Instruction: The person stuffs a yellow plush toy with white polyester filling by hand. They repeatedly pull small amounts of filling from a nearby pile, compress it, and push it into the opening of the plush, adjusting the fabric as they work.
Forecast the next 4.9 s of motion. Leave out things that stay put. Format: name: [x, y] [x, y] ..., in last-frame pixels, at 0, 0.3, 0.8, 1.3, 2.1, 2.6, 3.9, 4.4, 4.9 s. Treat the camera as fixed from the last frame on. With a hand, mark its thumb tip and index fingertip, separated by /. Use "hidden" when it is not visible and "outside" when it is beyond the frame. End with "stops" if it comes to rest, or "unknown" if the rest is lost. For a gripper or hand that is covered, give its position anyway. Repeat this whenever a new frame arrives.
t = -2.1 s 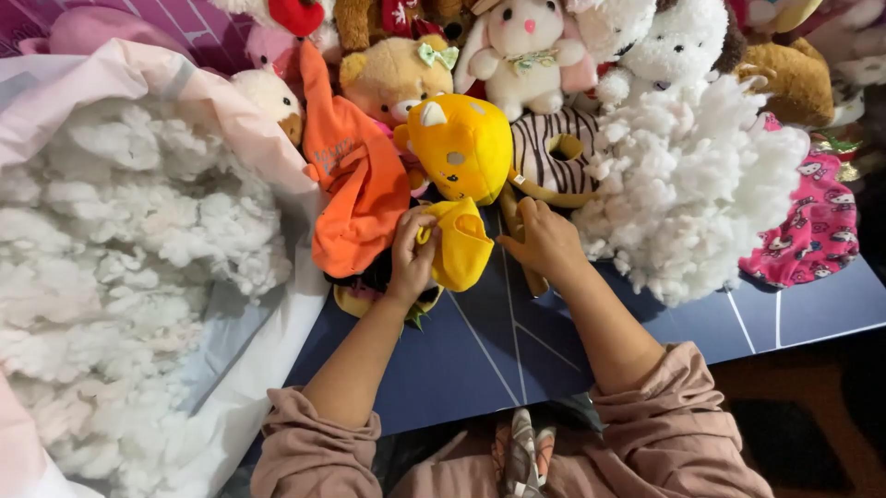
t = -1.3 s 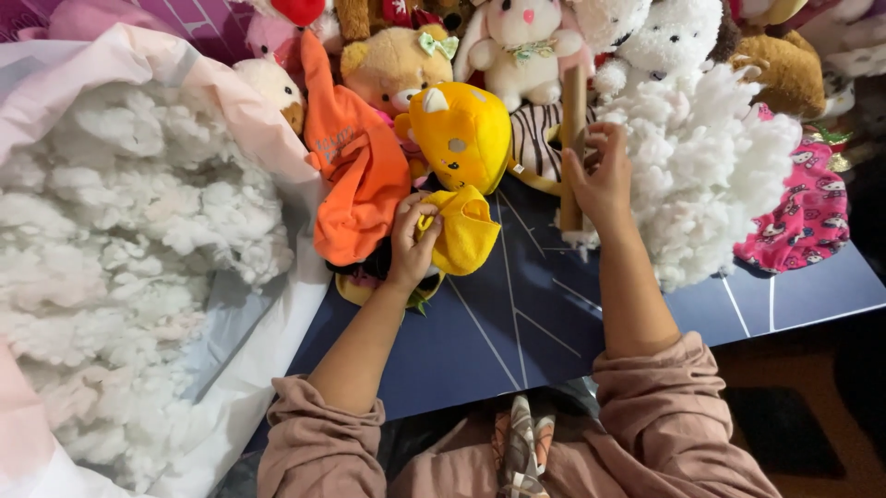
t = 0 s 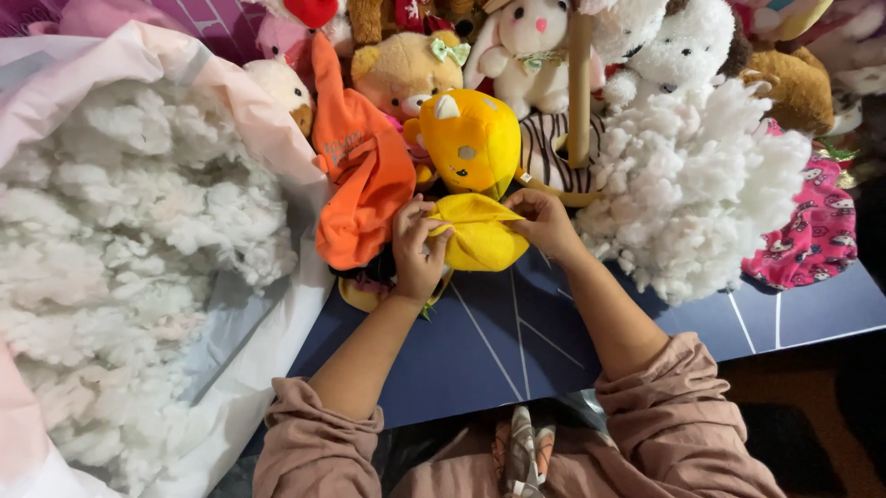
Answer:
yellow unstuffed plush shell: [480, 232] [476, 264] [473, 239] [486, 229] [480, 236] [472, 239] [484, 238] stops
left hand: [450, 224]/[445, 227] [445, 220]/[443, 218] [431, 214]/[431, 212] [466, 237]/[459, 231] [459, 234]/[458, 221] [484, 250]/[451, 233] [464, 249]/[480, 237] [465, 247]/[477, 245] [465, 251]/[477, 244]
right hand: [502, 221]/[501, 207] [491, 244]/[479, 223] [487, 235]/[494, 235] [506, 220]/[509, 170] [487, 229]/[509, 211] [488, 243]/[482, 221] [637, 222]/[634, 165] [634, 173]/[640, 158] [579, 186]/[564, 180]

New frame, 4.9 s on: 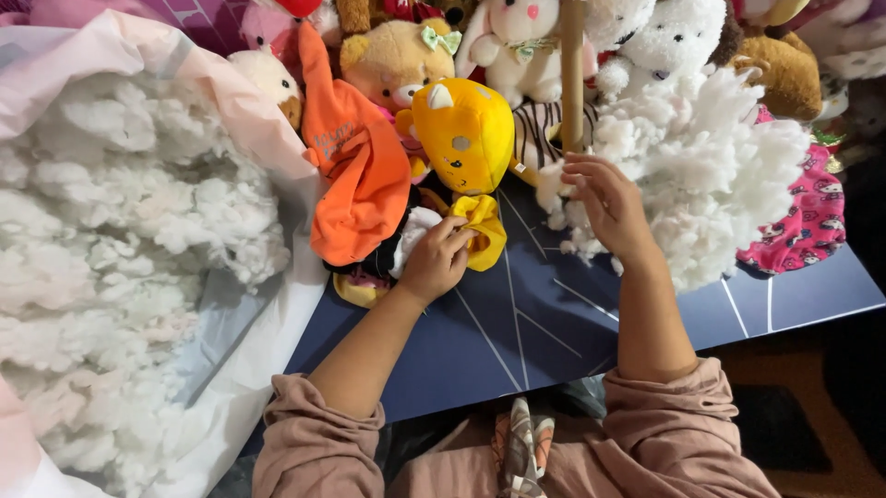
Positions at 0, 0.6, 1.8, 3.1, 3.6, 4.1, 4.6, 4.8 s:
yellow unstuffed plush shell: [482, 231] [482, 231] [483, 231] [470, 213] [472, 215] [468, 215] [472, 216] [462, 210]
clump of white filling: hidden [625, 165] [518, 230] [491, 244] [492, 245] [478, 254] [495, 245] [479, 242]
left hand: [463, 243]/[475, 236] [462, 243]/[476, 235] [467, 244]/[476, 235] [470, 259]/[475, 224] [474, 246]/[479, 222] [459, 239]/[467, 223] [484, 260]/[482, 229] [460, 240]/[456, 215]
right hand: [578, 175]/[563, 169] [641, 181]/[615, 144] [516, 235]/[510, 212] [480, 247]/[483, 237] [482, 242]/[484, 229] [477, 260]/[466, 231] [488, 244]/[492, 224] [471, 261]/[470, 224]

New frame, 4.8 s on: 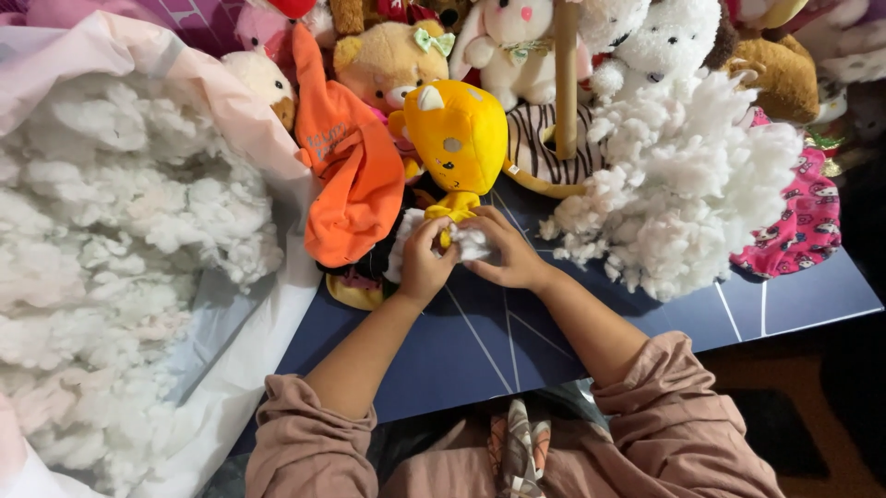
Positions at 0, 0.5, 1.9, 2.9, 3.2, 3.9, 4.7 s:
yellow unstuffed plush shell: [454, 212] [467, 220] [475, 226] [468, 220] [482, 233] [469, 220] [477, 221]
clump of white filling: [471, 243] [492, 260] [490, 263] [481, 253] [494, 262] [469, 235] [480, 239]
left hand: [453, 242]/[448, 217] [466, 260]/[478, 229] [471, 264]/[486, 235] [469, 256]/[475, 225] [484, 273]/[500, 247] [466, 246]/[459, 212] [466, 250]/[465, 215]
right hand: [463, 262]/[461, 226] [477, 248]/[481, 216] [491, 245]/[487, 216] [476, 235]/[477, 236] [479, 233]/[505, 217] [479, 238]/[478, 234] [485, 238]/[482, 190]

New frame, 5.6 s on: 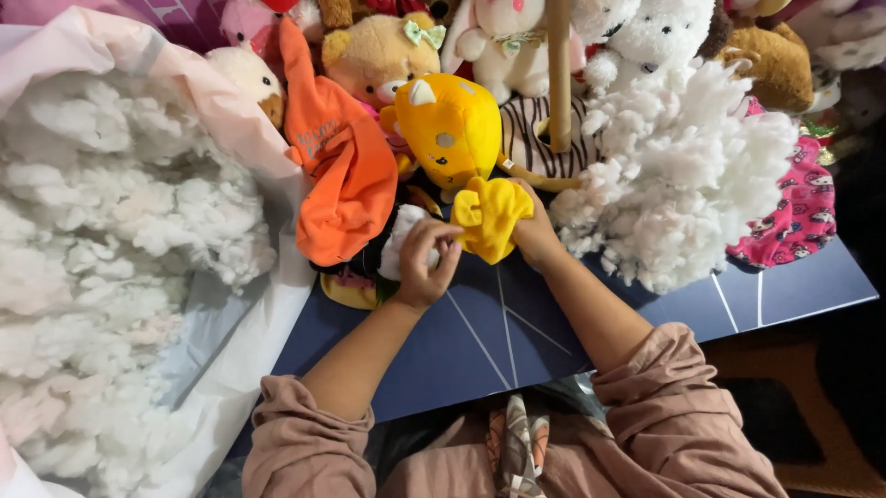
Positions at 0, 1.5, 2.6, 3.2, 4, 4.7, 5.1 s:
yellow unstuffed plush shell: [490, 219] [472, 236] [460, 235] [461, 244] [460, 250] [469, 246] [476, 249]
left hand: [461, 242]/[464, 227] [466, 245]/[448, 198] [455, 232]/[444, 203] [459, 231]/[448, 221] [446, 224]/[446, 213] [442, 221]/[437, 198] [451, 243]/[466, 211]
right hand: [485, 217]/[496, 191] [488, 219]/[481, 200] [457, 248]/[481, 243] [460, 249]/[477, 246] [469, 249]/[454, 214] [481, 235]/[482, 215] [481, 228]/[477, 207]

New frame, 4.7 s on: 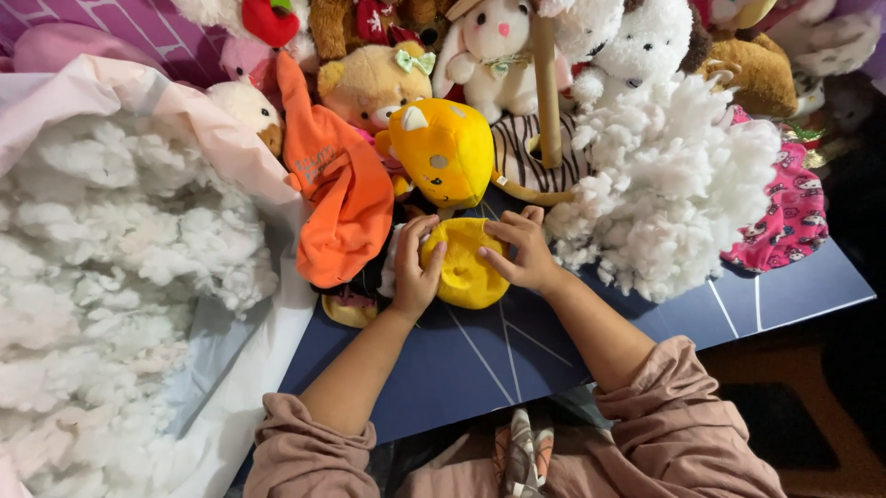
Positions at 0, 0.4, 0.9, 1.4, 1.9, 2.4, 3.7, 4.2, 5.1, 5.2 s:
yellow unstuffed plush shell: [467, 263] [474, 266] [470, 276] [475, 271] [478, 276] [480, 282] [472, 300] stops
clump of white filling: hidden hidden hidden [550, 227] [506, 231] [509, 207] [458, 244] stops
left hand: [440, 240]/[434, 218] [450, 260]/[463, 228] [445, 269]/[466, 244] [443, 274]/[464, 257] [455, 252]/[459, 252] [461, 267]/[469, 247] [467, 256]/[450, 218] [452, 246]/[454, 242] [439, 245]/[440, 240] [439, 246]/[443, 240]
right hand: [479, 252]/[478, 232] [478, 245]/[473, 225] [480, 250]/[469, 241] [534, 240]/[558, 213] [508, 248]/[500, 215] [515, 223]/[503, 181] [465, 245]/[470, 234] [466, 257]/[466, 234] [462, 239]/[457, 230] [465, 238]/[462, 229]

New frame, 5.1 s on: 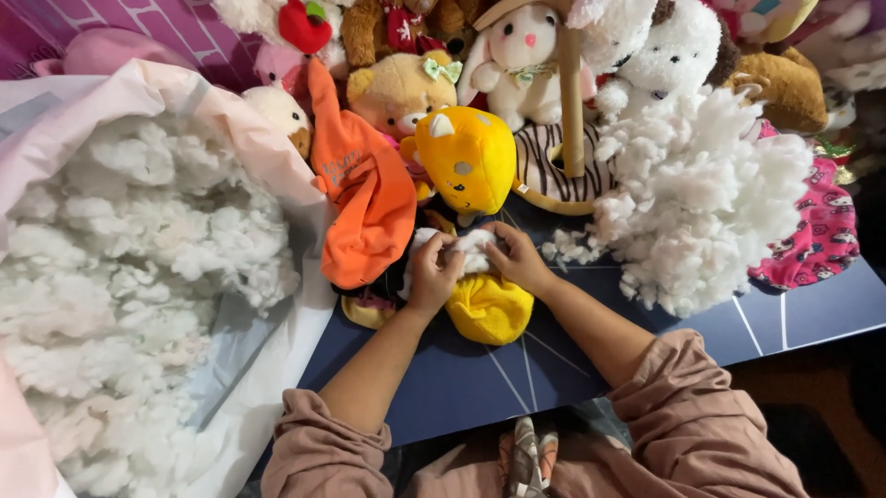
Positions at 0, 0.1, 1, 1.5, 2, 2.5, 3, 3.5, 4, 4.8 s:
left hand: [458, 251]/[459, 247] [458, 253]/[462, 246] [463, 248]/[466, 229] [474, 257]/[470, 230] [464, 251]/[461, 243] [457, 245]/[460, 243] [480, 258]/[461, 224] [482, 256]/[473, 236] [452, 239]/[456, 254] [456, 239]/[455, 245]
right hand: [481, 247]/[476, 237] [484, 245]/[481, 236] [500, 251]/[480, 237] [488, 254]/[473, 222] [487, 250]/[475, 241] [474, 260]/[477, 240] [484, 251]/[482, 243] [486, 254]/[478, 245] [477, 259]/[473, 262] [478, 260]/[476, 252]

